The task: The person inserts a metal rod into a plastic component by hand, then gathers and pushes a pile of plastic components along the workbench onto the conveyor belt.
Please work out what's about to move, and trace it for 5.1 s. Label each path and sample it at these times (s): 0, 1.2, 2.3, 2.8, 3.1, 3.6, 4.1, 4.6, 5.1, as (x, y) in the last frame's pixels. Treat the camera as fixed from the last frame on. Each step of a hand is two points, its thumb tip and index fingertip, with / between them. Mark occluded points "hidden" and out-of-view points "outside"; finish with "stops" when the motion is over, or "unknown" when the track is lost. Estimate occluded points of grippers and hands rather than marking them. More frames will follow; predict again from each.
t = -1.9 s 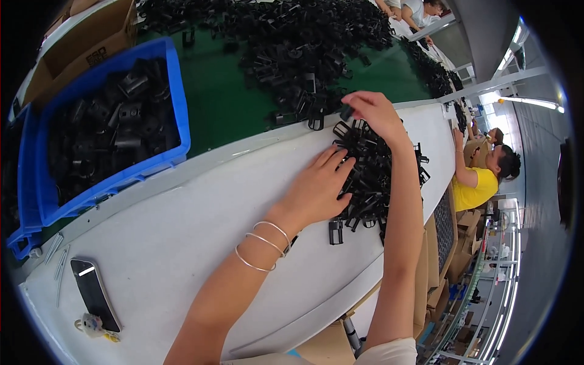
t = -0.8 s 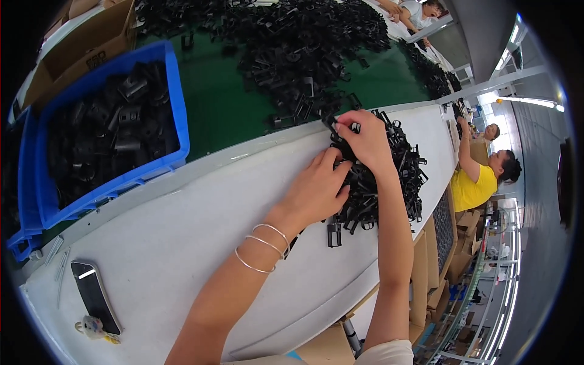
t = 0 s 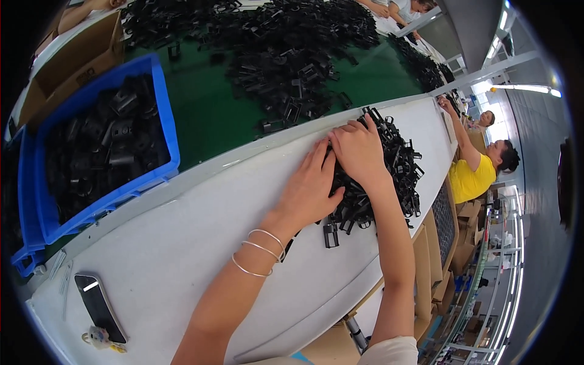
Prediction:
pile of black plastic components: (374, 173) (382, 191) (381, 178) (380, 163) (383, 154) (392, 144) (398, 147) (406, 153) (409, 150)
left hand: (339, 187)/(332, 147) (314, 230)/(326, 168) (372, 111)/(358, 96) (385, 106)/(382, 94) (391, 102)/(388, 93) (397, 104)/(391, 92) (386, 96)/(383, 98) (362, 118)/(364, 118) (351, 136)/(372, 125)
right hand: (333, 135)/(340, 136) (340, 234)/(389, 210) (339, 236)/(382, 206) (366, 200)/(391, 180) (381, 175)/(400, 158) (402, 148)/(417, 129) (398, 176)/(410, 153) (345, 197)/(341, 179) (369, 169)/(362, 156)

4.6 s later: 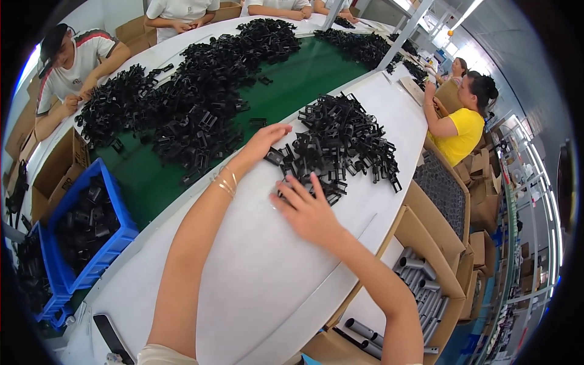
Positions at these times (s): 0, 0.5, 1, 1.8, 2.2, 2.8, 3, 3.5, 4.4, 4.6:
pile of black plastic components: (339, 144) (346, 139) (350, 128) (354, 134) stops
left hand: (284, 131)/(291, 129) (280, 153)/(296, 133) (285, 148)/(309, 128) (261, 331)/(264, 313) (228, 340)/(234, 330) outside outside outside (247, 326)/(233, 309) (300, 269)/(280, 237)
right hand: (288, 213)/(276, 198) (310, 177)/(296, 167) (324, 147)/(314, 137) (328, 247)/(324, 229) (325, 332)/(330, 318) (303, 301)/(308, 279) (313, 299)/(314, 275) (309, 301)/(311, 279) (298, 305)/(321, 277) (343, 261)/(371, 235)

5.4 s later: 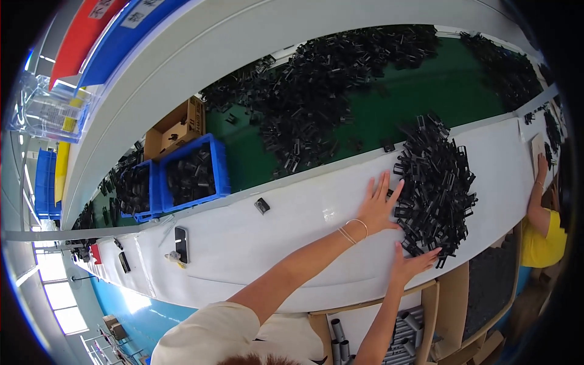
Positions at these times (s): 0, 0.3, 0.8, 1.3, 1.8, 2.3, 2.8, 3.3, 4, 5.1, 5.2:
pile of black plastic components: (433, 190) (433, 188) (437, 187) (441, 184) (449, 171) (447, 172) (448, 164) (465, 135) (460, 133) stops
left hand: (399, 230)/(397, 180) (397, 217)/(407, 165) (402, 206)/(402, 155) (432, 152)/(416, 118) (452, 124)/(446, 100) (464, 103)/(459, 92) (408, 134)/(415, 116) (415, 135)/(421, 112) stops
right hand: (399, 242)/(440, 247) (399, 237)/(441, 241) (399, 238)/(441, 238) (401, 229)/(440, 228) (411, 212)/(450, 209) (406, 212)/(446, 209) (421, 191)/(459, 193) (457, 157)/(484, 161) (486, 175)/(504, 162) (490, 116)/(506, 116) (499, 132)/(515, 130)

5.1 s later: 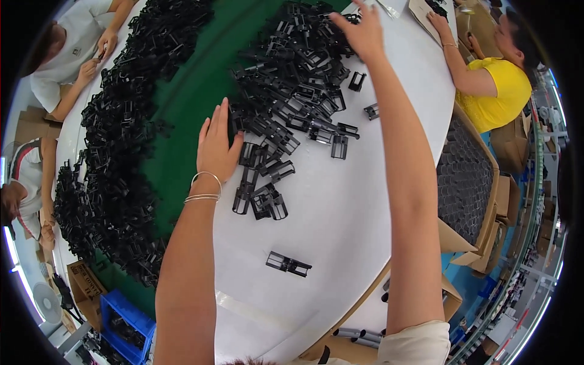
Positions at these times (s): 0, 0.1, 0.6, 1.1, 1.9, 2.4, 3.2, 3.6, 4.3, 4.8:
pile of black plastic components: (294, 82) (293, 78) (299, 74) (298, 79) (316, 37) (307, 53) (320, 50) (328, 46) (324, 27) (345, 54)
left hand: (236, 132)/(224, 99) (237, 132)/(224, 99) (237, 132)/(222, 98) (238, 134)/(220, 101) (290, 25)/(259, 20) (240, 208)/(198, 166) (311, 101)/(284, 72) (320, 70)/(280, 31) (342, 82)/(336, 53) (325, 110)/(314, 60)
right hand: (328, 20)/(351, 3) (351, 30)/(376, 10) (349, 70)/(383, 61) (353, 58)/(379, 37) (363, 133)/(377, 115) unknown

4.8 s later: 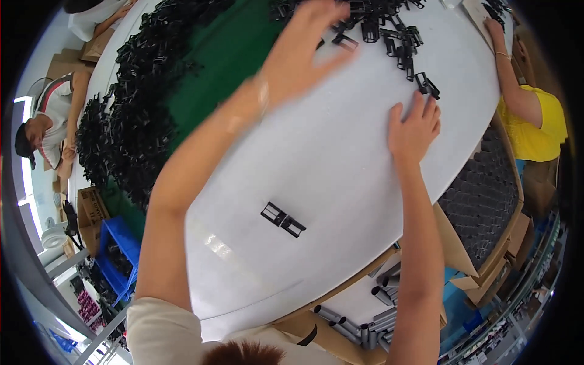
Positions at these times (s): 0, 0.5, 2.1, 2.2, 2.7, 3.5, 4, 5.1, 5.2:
pile of black plastic components: (374, 18) (374, 18) outside outside outside outside outside outside outside
black hinged plastic component: (283, 220) (324, 106) hidden hidden hidden hidden hidden hidden hidden
left hand: (346, 70)/(342, 20) (330, 119)/(340, 105) (320, 125)/(312, 91) (316, 129)/(308, 96) (317, 128)/(313, 96) unknown
right hand: (397, 106)/(417, 93) (394, 107)/(414, 94) outside (277, 48)/(266, 25) (304, 7)/outside outside outside outside outside

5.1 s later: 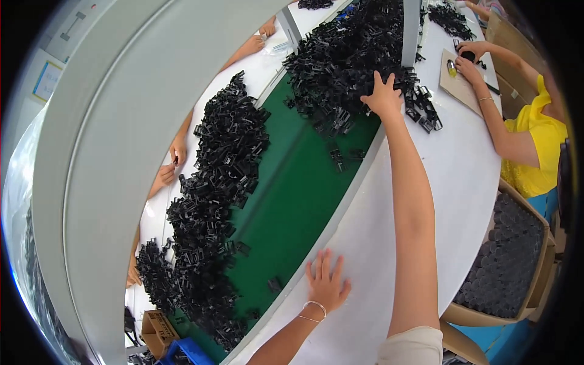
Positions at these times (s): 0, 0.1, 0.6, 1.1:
pile of black plastic components: (374, 91) (379, 89) (394, 113) (394, 113)
left hand: (347, 280)/(341, 256) (349, 279)/(343, 254) (345, 267)/(333, 240) outside
right hand: (365, 99)/(382, 75) (377, 108)/(389, 85) outside outside

